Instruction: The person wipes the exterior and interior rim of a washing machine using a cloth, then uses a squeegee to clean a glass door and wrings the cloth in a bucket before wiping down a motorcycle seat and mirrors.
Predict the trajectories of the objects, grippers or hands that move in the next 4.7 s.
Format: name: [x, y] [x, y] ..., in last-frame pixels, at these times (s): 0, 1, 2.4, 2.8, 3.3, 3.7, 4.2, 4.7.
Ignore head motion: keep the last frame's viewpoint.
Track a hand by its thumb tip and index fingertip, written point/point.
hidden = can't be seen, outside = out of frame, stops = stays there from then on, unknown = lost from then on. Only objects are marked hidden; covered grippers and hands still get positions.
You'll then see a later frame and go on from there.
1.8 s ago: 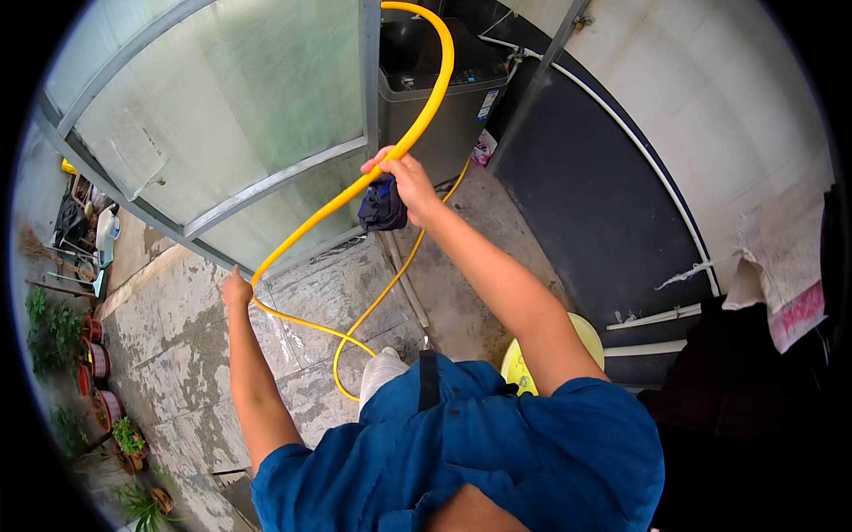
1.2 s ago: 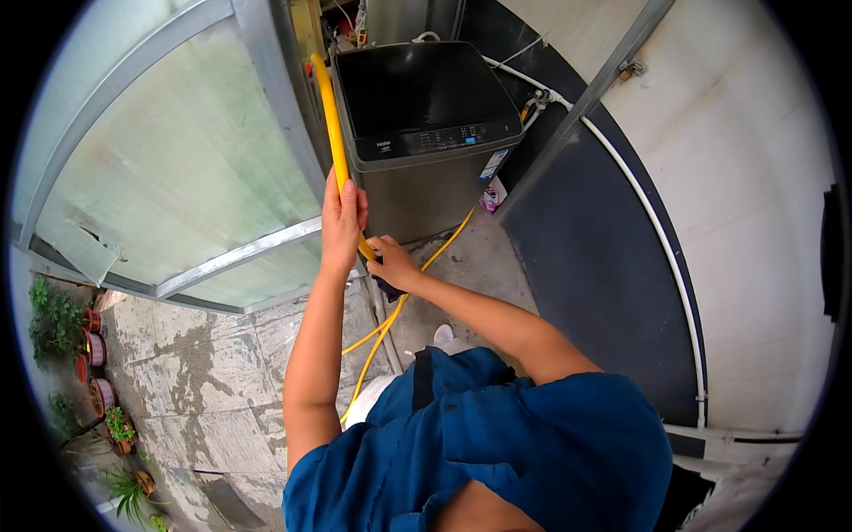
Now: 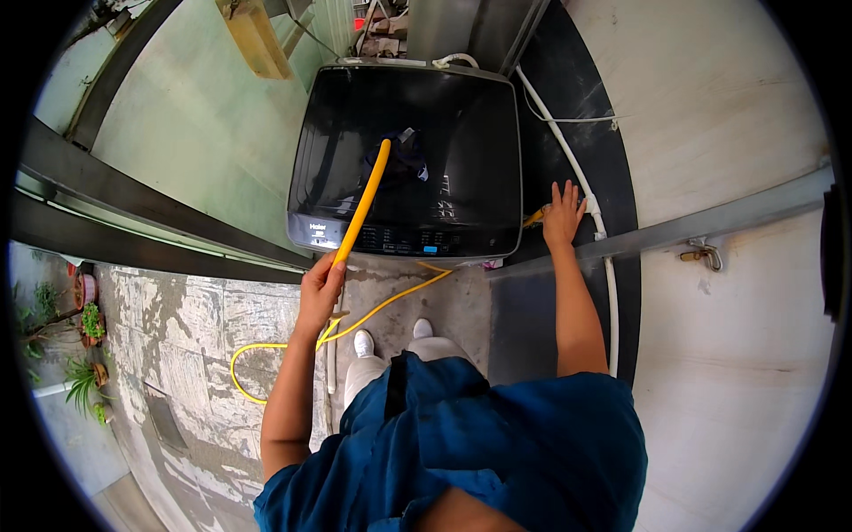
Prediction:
yellow garden hose: [349, 242] [370, 269] [363, 233] [367, 232] [350, 226] [345, 232] [334, 236] [344, 244]
dark blue cloth: [401, 156] [453, 137] [401, 80] [481, 110] [431, 115] [323, 120] [413, 74] [325, 84]
left hand: [341, 263]/[348, 255] [366, 288]/[367, 281] [355, 258]/[360, 252] [363, 254]/[366, 248] [346, 249]/[350, 242] [341, 256]/[346, 249] [330, 262]/[331, 254] [339, 274]/[341, 264]
right hand: [552, 205]/[554, 184] [446, 157]/[448, 123] [388, 97]/[386, 77] [471, 123]/[473, 111] [470, 86]/[480, 69] [310, 146]/[300, 122] [397, 82]/[407, 63] [319, 101]/[313, 83]

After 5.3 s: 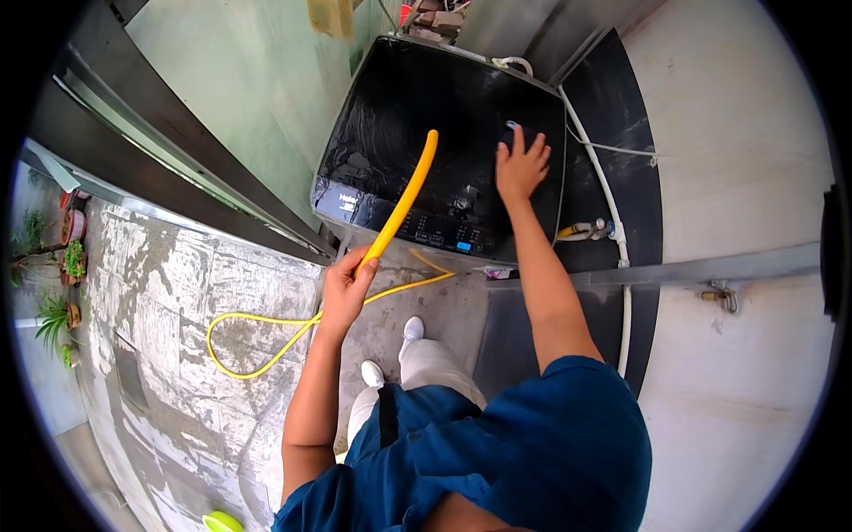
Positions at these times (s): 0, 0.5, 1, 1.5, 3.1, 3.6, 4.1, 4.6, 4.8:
yellow garden hose: [381, 242] [347, 287] [354, 303] [409, 328] [322, 319] [329, 318] [327, 318] [333, 320] [353, 318]
dark blue cloth: [518, 142] [430, 169] [399, 178] [520, 229] [384, 216] [387, 242] [336, 203] [338, 203] [412, 226]
left hand: [375, 262]/[377, 256] [339, 308]/[346, 299] [342, 324]/[349, 312] [399, 347]/[402, 335] [320, 333]/[327, 321] [325, 334]/[331, 323] [325, 333]/[329, 320] [330, 333]/[336, 320] [347, 330]/[353, 320]
right hand: [502, 147]/[519, 128] [417, 193]/[417, 165] [377, 208]/[378, 179] [513, 249]/[512, 228] [395, 224]/[365, 224] [397, 259]/[387, 255] [345, 217]/[326, 210] [348, 211]/[324, 210] [412, 239]/[394, 237]

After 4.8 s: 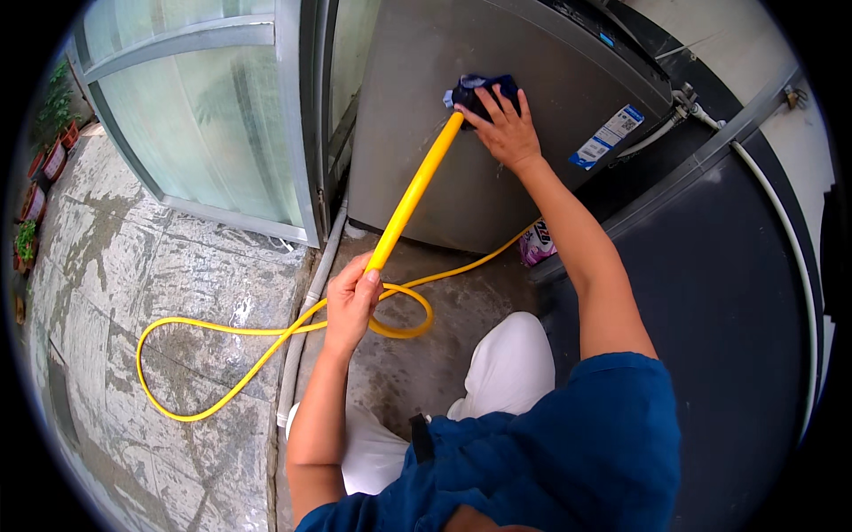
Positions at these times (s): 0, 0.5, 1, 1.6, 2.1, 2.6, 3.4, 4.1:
yellow garden hose: [386, 243] [447, 249] [440, 254] [354, 234] [339, 252] [357, 258] [423, 287] [434, 303]
dark blue cloth: [482, 97] [501, 88] [638, 114] [408, 124] [463, 155] [358, 174] [546, 197] [510, 220]
left hand: [374, 268]/[385, 254] [434, 280]/[436, 257] [423, 283]/[427, 265] [347, 258]/[359, 246] [332, 274]/[345, 268] [352, 278]/[360, 271] [409, 306]/[412, 299] [418, 322]/[422, 301]
right hand: [478, 127]/[458, 110] [501, 121]/[474, 103] [614, 102]/[649, 104] [420, 151]/[393, 145] [477, 175]/[450, 168] [364, 197]/[355, 188] [525, 195]/[554, 187] [528, 216]/[514, 220]

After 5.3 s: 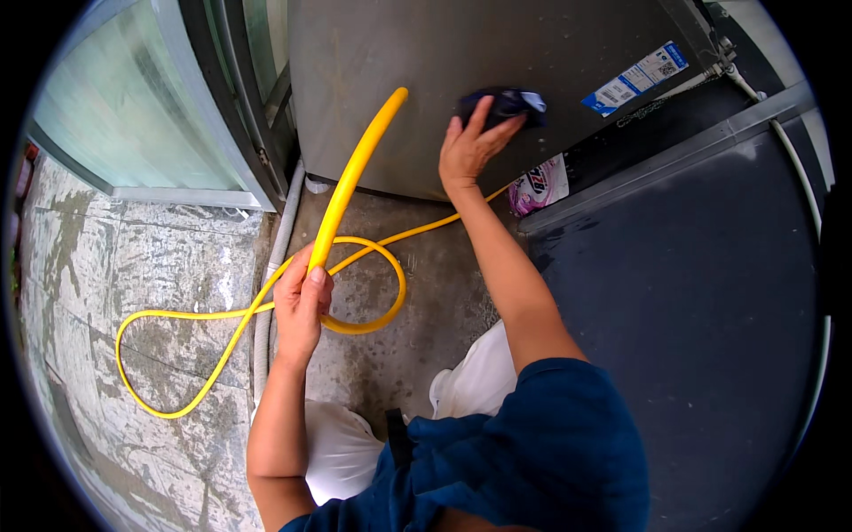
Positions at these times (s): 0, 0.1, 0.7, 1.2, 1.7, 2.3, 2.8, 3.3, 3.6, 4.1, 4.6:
yellow garden hose: [325, 237] [322, 241] [267, 248] [254, 275] [270, 258] [302, 293] [371, 258] [373, 249] [397, 248] [281, 198] [262, 210]
dark blue cloth: [498, 108] [441, 121] [421, 21] [340, 166] [350, 141] [377, 189] [487, 165] [520, 167] [560, 102] outside [367, 92]
left hand: [321, 268]/[324, 240] [317, 270]/[322, 242] [263, 278]/[272, 252] [252, 302]/[259, 273] [265, 286]/[276, 265] [305, 321]/[304, 301] [359, 295]/[362, 268] [359, 290]/[366, 263] [375, 293]/[376, 255] [278, 241]/[289, 205] [262, 246]/[273, 215]
right hand: [452, 117]/[486, 95] [418, 151]/[411, 126] [400, 58]/[377, 28] [348, 186]/[343, 177] [355, 169]/[345, 156] [387, 212]/[379, 202] [502, 188]/[485, 178] [519, 156]/[542, 166] [521, 96]/[572, 92] outside [396, 125]/[376, 118]

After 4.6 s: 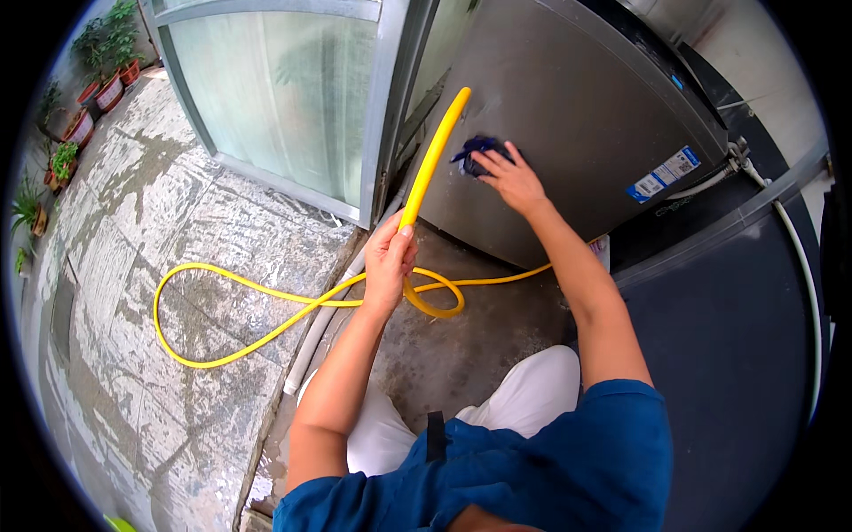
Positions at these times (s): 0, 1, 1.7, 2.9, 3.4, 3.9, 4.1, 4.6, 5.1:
yellow garden hose: [413, 203] [406, 189] [419, 217] [545, 161] [545, 0] outside outside outside outside
dark blue cloth: [481, 154] [527, 5] [512, 201] [624, 59] [612, 44] outside outside [616, 29] outside
black washing machine lid: hidden hidden hidden [601, 32] [601, 32] [601, 32] [601, 32] [601, 35] outside
left hand: [407, 226]/[416, 211] [397, 215]/[407, 201] [410, 241]/[419, 224] [532, 176]/[522, 174] outside/[523, 8] outside outside outside outside
right hand: [496, 184]/[482, 176] [528, 15]/outside [529, 225]/[515, 220] [628, 92]/[612, 65] [628, 78]/[606, 43] [530, 22]/[503, 1] [503, 12]/outside [627, 57]/[613, 24] [694, 12]/outside

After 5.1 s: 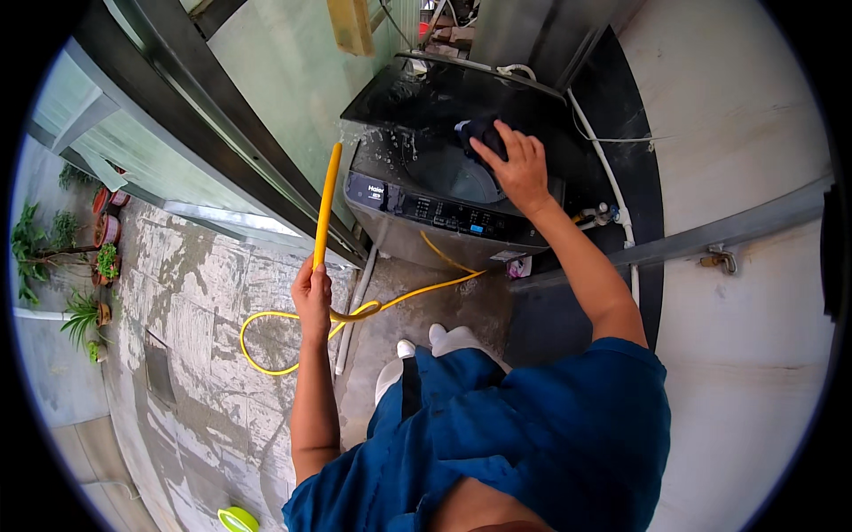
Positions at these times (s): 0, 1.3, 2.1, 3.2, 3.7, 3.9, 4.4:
yellow garden hose: [321, 242] [376, 169] [363, 203] [478, 219] [482, 212] [482, 205] [483, 188]
dark blue cloth: [483, 140] [411, 84] [369, 157] [537, 186] [535, 185] [533, 191] [548, 142]
black washing machine lid: [459, 106] [504, 66] stops
left hand: [319, 264]/[322, 251] [374, 194]/[373, 184] [362, 226]/[362, 219] [469, 229]/[470, 224] [471, 222]/[471, 217] [469, 217]/[470, 212] [472, 200]/[472, 199]
right hand: [501, 156]/[476, 140] [395, 88]/[394, 71] [356, 183]/[348, 159] [537, 206]/[527, 194] [531, 204]/[526, 194] [541, 194]/[539, 176] [540, 155]/[552, 130]

